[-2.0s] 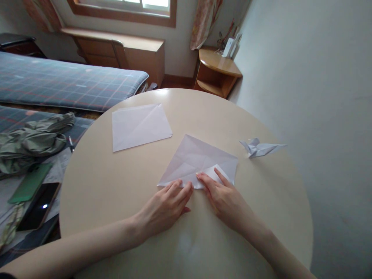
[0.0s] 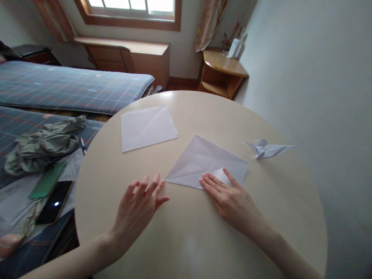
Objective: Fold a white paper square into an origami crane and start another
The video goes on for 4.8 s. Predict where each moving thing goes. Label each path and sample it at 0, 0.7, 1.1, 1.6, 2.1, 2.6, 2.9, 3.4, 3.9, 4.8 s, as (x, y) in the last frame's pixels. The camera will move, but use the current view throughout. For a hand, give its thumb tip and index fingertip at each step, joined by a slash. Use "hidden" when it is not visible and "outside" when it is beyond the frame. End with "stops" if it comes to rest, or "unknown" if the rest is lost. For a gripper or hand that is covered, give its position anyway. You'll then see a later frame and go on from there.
partly folded white paper square: (210, 165) (201, 164) (195, 162) (196, 161) (196, 162) (197, 162) (197, 162) (197, 162) (197, 162) (187, 162)
left hand: (167, 195)/(164, 182) (176, 195)/(190, 189) (196, 203)/(205, 191) (195, 204)/(205, 185) (192, 191)/(206, 186) (190, 187)/(204, 185) (190, 186)/(204, 185) (190, 186)/(205, 185) (189, 187)/(204, 185) (192, 186)/(201, 177)
right hand: (215, 192)/(199, 181) (214, 183)/(201, 177) (212, 175)/(202, 169) (214, 179)/(222, 185) (214, 178)/(222, 187) (211, 188)/(222, 197) (204, 203)/(215, 213) (202, 215)/(215, 224) (203, 205)/(217, 212) (207, 186)/(200, 168)

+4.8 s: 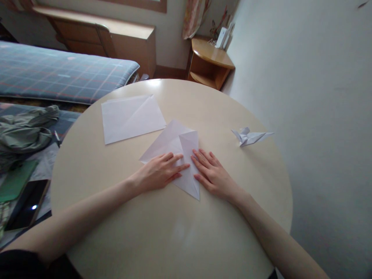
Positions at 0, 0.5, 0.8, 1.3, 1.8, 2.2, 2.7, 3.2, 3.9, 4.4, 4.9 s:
partly folded white paper square: (176, 153) (173, 152) (164, 152) (158, 163) (196, 213) (192, 215) (189, 219) (189, 222) stops
left hand: (181, 175)/(190, 166) (180, 172)/(188, 165) (180, 171)/(185, 159) (178, 175)/(180, 161) (200, 167)/(188, 177) (195, 174)/(187, 182) (195, 173)/(185, 183) stops
right hand: (196, 174)/(189, 157) (198, 171)/(192, 154) (201, 166)/(206, 174) (194, 175)/(199, 175) (205, 161)/(207, 160) (200, 156)/(199, 161) (192, 158)/(193, 163) stops

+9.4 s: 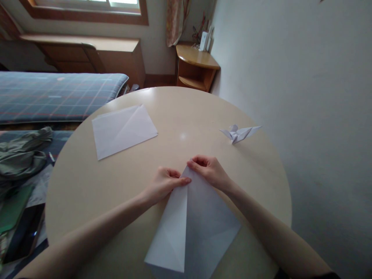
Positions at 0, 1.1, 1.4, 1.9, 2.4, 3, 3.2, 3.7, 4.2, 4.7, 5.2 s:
partly folded white paper square: (191, 229) (204, 228) (219, 231) (206, 223) (201, 220) (200, 220) (197, 221) (194, 222) (196, 221) (191, 219) (184, 219)
left hand: (192, 180)/(184, 186) (184, 168)/(179, 180) (182, 180)/(178, 187) (177, 174)/(173, 182) (178, 178)/(173, 188) (177, 175)/(176, 179) (177, 174)/(175, 183) (178, 175)/(175, 181) (180, 174)/(173, 181) (178, 169)/(173, 177) (182, 171)/(181, 186)
right hand: (187, 163)/(190, 169) (190, 167)/(193, 173) (182, 184)/(186, 185) (174, 191)/(187, 191) (175, 190)/(192, 191) (174, 189)/(188, 191) (173, 190)/(188, 191) (171, 189)/(186, 192) (172, 191)/(187, 191) (175, 176)/(184, 182) (181, 165)/(183, 174)

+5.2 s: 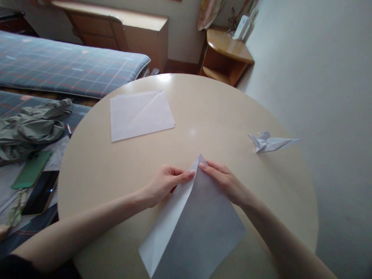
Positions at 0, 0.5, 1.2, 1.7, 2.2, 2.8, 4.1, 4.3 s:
partly folded white paper square: (192, 224) (189, 231) (189, 233) (189, 233) (188, 238) (187, 238) stops
left hand: (198, 173)/(193, 187) (196, 176)/(191, 185) (197, 176)/(191, 185) (199, 181)/(190, 187) (199, 184)/(189, 192) stops
right hand: (198, 165)/(197, 175) (198, 162)/(200, 171) (196, 163)/(197, 171) (197, 164)/(198, 172) (188, 172)/(195, 179) (190, 175)/(193, 178) (196, 164)/(191, 173) (204, 155)/(194, 166)

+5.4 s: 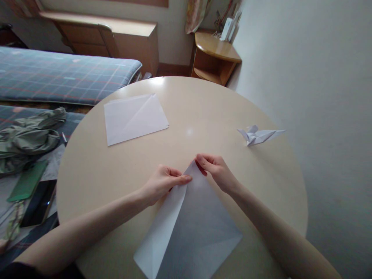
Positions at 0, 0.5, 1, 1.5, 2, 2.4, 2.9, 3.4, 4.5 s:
partly folded white paper square: (185, 228) (185, 229) (186, 229) (185, 228) (185, 228) (186, 228) (185, 229) (186, 228) (193, 226)
right hand: (194, 156)/(200, 172) (186, 168)/(189, 169) (189, 163)/(188, 168) (191, 161)/(189, 168) (197, 153)/(194, 163) (194, 156)/(194, 165) (188, 164)/(190, 169) (191, 163)/(190, 168) (194, 160)/(195, 165)

